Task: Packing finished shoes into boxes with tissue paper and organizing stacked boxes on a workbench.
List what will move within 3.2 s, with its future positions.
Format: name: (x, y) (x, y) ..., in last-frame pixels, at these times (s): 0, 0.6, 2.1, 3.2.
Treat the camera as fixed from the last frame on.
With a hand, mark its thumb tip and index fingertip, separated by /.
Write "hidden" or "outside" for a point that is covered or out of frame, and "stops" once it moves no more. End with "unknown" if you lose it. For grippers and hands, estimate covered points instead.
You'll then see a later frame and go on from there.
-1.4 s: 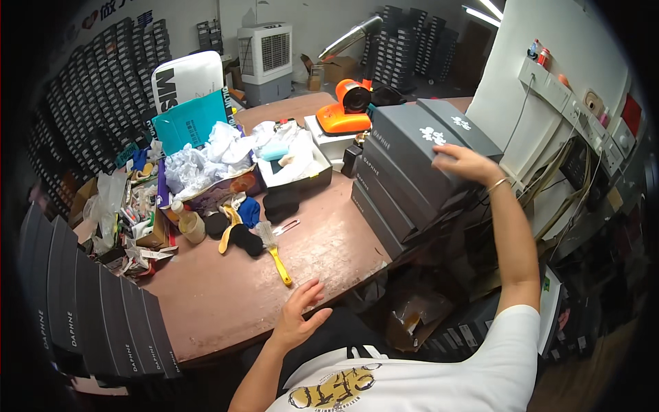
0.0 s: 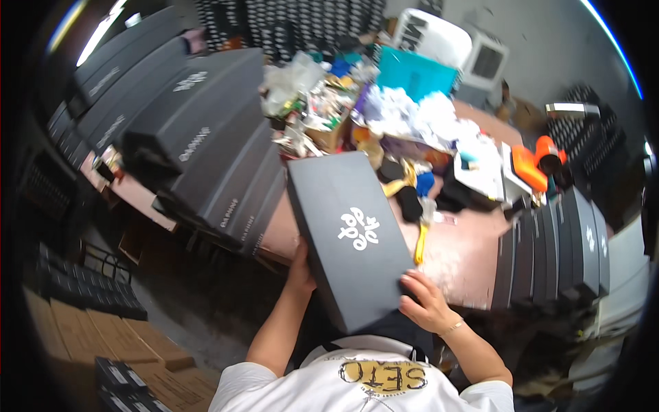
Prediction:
dark grey shoebox base: (343, 247) (400, 227) (398, 245) (398, 245)
dark grey shoebox lid with white logo: (352, 237) (404, 216) (314, 224) (314, 224)
white tissue wrapping: hidden hidden (368, 240) (309, 198)
left hand: (299, 236)/(321, 228) (342, 257)/(336, 243) (335, 256)/(353, 250) (301, 224)/(291, 200)
right hand: (400, 306)/(393, 299) (425, 248)/(421, 241) (413, 250)/(424, 221) (407, 268)/(432, 245)

